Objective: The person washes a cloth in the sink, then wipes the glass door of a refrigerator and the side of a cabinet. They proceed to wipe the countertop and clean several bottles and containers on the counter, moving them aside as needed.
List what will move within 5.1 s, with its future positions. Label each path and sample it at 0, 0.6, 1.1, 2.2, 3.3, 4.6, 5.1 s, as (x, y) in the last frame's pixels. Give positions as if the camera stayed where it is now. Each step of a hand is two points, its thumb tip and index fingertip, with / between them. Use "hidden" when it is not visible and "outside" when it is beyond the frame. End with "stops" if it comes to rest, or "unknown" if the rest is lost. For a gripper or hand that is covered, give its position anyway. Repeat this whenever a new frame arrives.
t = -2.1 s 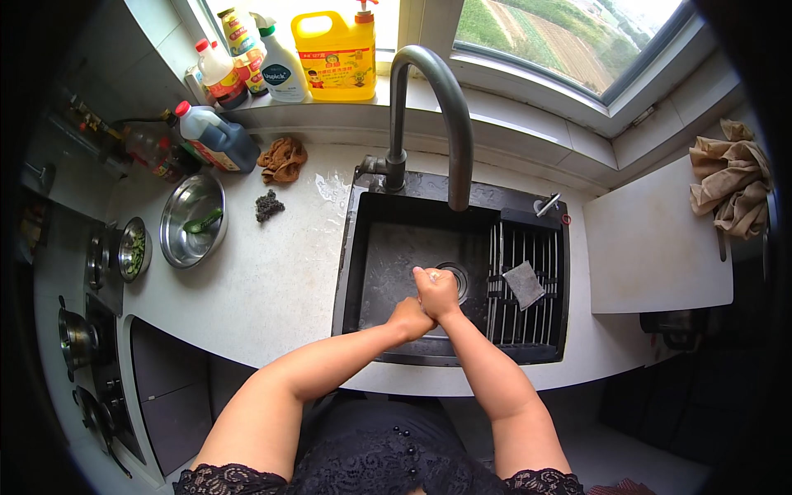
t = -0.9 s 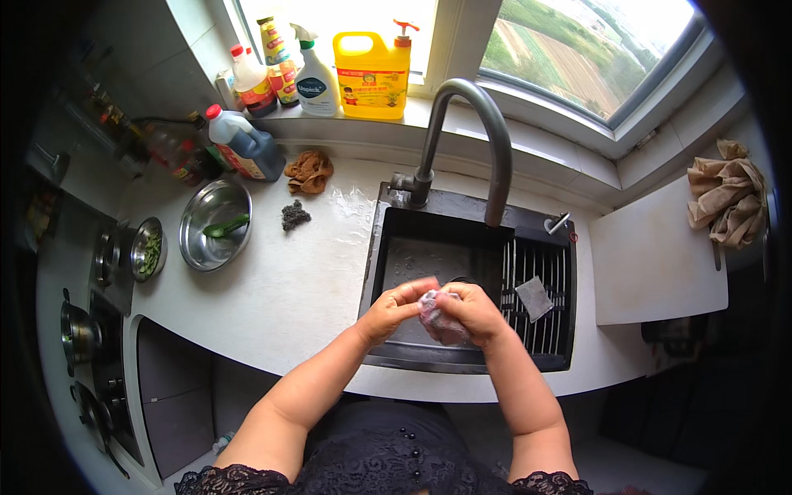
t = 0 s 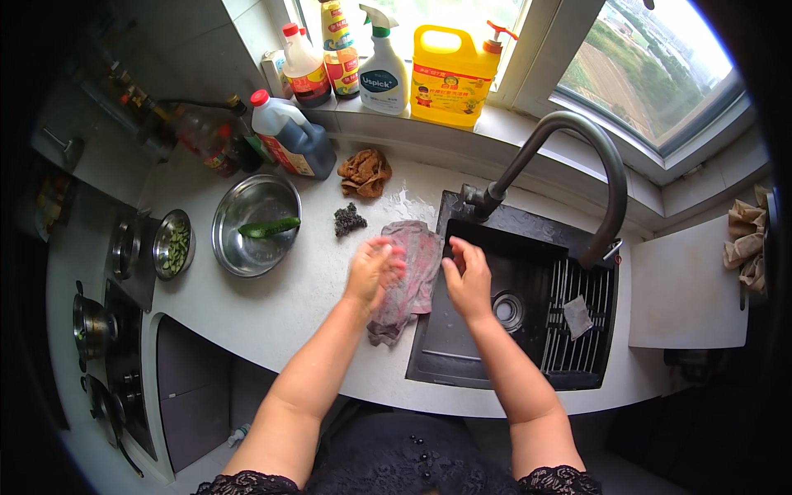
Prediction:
pink and white cloth: (406, 278) (406, 244) (434, 257) (415, 203) (429, 339) (494, 319) (493, 305)
left hand: (389, 247)/(387, 240) (340, 308)/(343, 308) (367, 318)/(370, 318) (368, 329)/(371, 329) (421, 279)/(421, 261) (490, 308)/(487, 308) (472, 317)/(462, 303)
right hand: (447, 262)/(453, 242) (384, 264)/(389, 228) (434, 263)/(441, 248) (394, 212)/(398, 192) (443, 350)/(436, 341) (496, 309)/(496, 309) (515, 297)/(500, 289)

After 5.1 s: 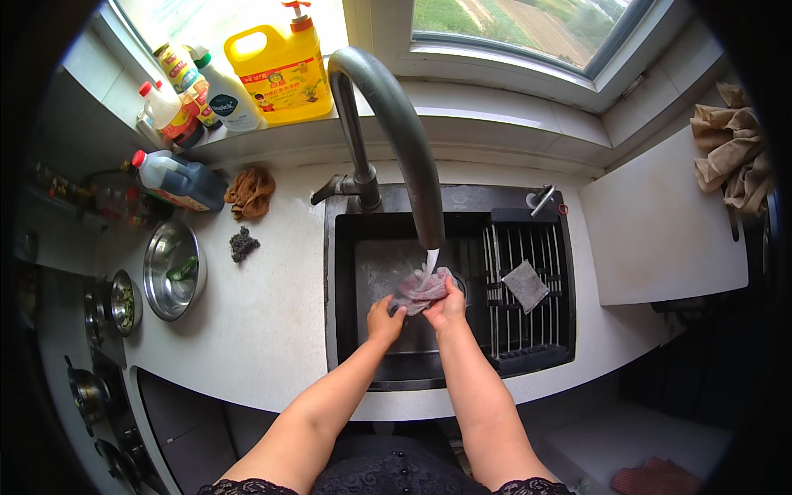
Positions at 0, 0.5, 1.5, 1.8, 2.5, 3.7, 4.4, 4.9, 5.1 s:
pink and white cloth: (421, 291) (413, 301) (414, 301) (427, 297) (422, 306) (412, 322) (419, 322) (429, 331) (428, 337)
left hand: (405, 307)/(393, 294) (406, 285)/(406, 288) (402, 298)/(397, 287) (414, 294)/(414, 280) (413, 309)/(413, 293) (425, 332)/(426, 328) (429, 338)/(427, 334) (435, 331)/(446, 339) (440, 347)/(435, 348)
right hand: (448, 276)/(430, 270) (420, 293)/(421, 283) (430, 307)/(427, 295) (435, 318)/(432, 310) (427, 290)/(418, 291) (408, 305)/(399, 286) (410, 291)/(416, 302) (429, 305)/(417, 282) (427, 289)/(422, 306)

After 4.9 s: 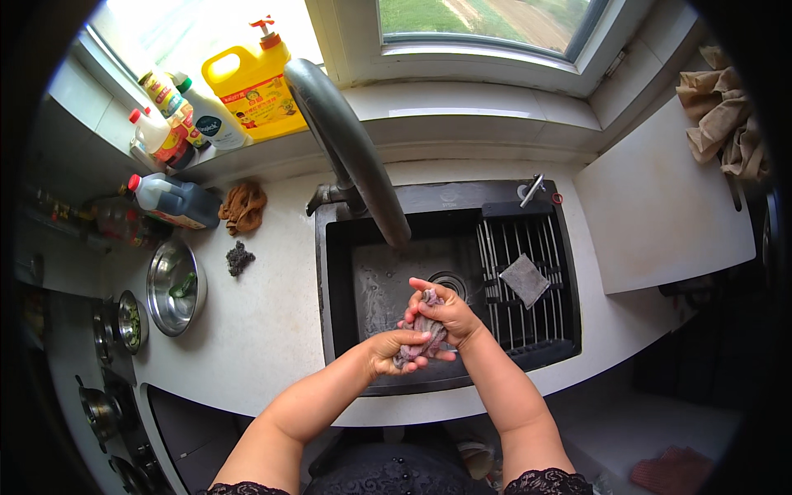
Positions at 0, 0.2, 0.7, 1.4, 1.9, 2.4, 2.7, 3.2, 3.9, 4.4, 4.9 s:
pink and white cloth: (423, 332) (423, 338) (425, 322) (426, 323) (385, 305) (396, 341) (422, 381) outside outside hidden hidden
left hand: (429, 332)/(443, 339) (436, 348)/(432, 349) (435, 333)/(426, 325) (435, 333)/(418, 318) (376, 302)/(399, 302) (376, 318)/(397, 314) (386, 331)/(405, 316) outside outside unknown
right hand: (420, 305)/(407, 283) (418, 290)/(415, 308) (424, 277)/(425, 301) (419, 289)/(419, 302) (456, 309)/(447, 300) (427, 334)/(418, 336) (472, 417)/(454, 397) outside outside unknown

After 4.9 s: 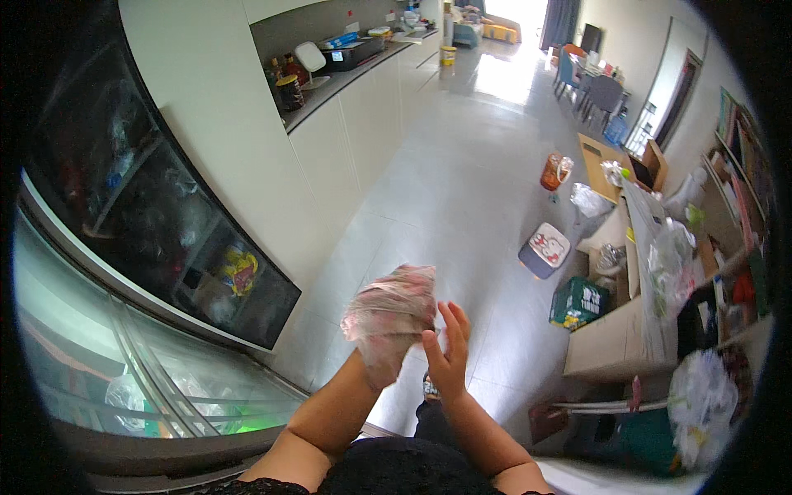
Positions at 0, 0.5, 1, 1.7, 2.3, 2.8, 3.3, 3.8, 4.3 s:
pink and white cloth: (390, 318) (322, 234) (128, 65) (128, 152) (115, 186) hidden (132, 213) hidden hidden
left hand: (423, 314)/(432, 293) (372, 258)/(343, 227) (207, 234)/(208, 234) (193, 227)/(194, 229) (180, 235)/(181, 236) (161, 255)/(159, 255) (184, 241)/(185, 242) (160, 236)/(161, 236) (145, 232)/(146, 233)
right hand: (433, 330)/(440, 309) (336, 203)/(312, 210) (122, 81)/(120, 60) (129, 158)/(116, 160) (117, 190)/(101, 196) unknown

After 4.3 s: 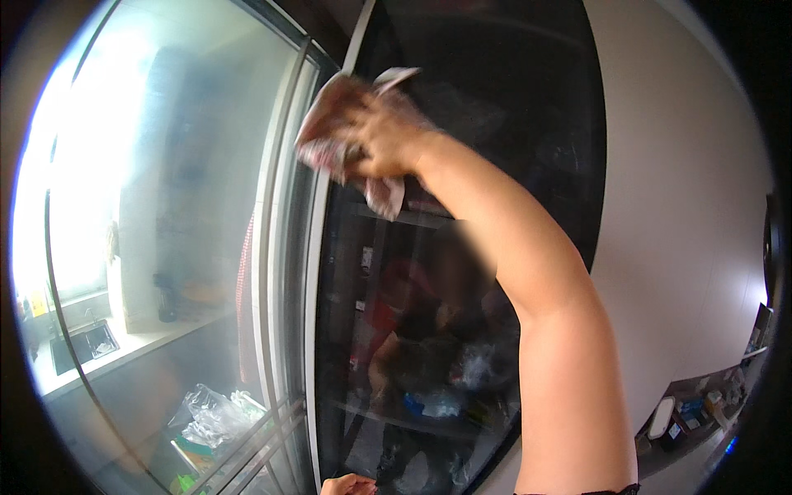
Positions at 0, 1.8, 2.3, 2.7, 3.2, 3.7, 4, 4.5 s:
pink and white cloth: (359, 134) (364, 488) outside (457, 426) outside outside outside (397, 480)
left hand: (377, 486)/(378, 483) outside outside (347, 494)/(333, 468) outside outside outside outside
right hand: (358, 154)/(340, 120) (354, 492)/(348, 481) outside/(406, 491) (444, 435)/(460, 410) outside/(433, 489) outside outside (365, 469)/(369, 459)

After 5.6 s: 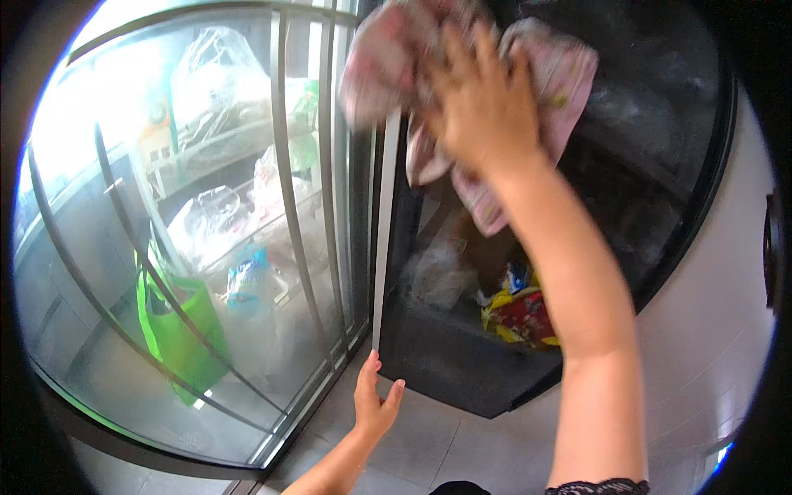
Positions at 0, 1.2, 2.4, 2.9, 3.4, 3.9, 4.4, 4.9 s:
pink and white cloth: (464, 99) (530, 260) (505, 381) (656, 177) (517, 386) (664, 286) (537, 388) (518, 409)
left hand: (402, 382)/(374, 353) (413, 407)/(396, 378) (414, 428)/(405, 398) (442, 435)/(437, 408) (413, 446)/(415, 418) (433, 448)/(436, 420) (419, 454)/(420, 426) (423, 452)/(427, 425)
right hand: (423, 104)/(422, 53) (475, 268)/(496, 233) (494, 385)/(501, 364) unknown

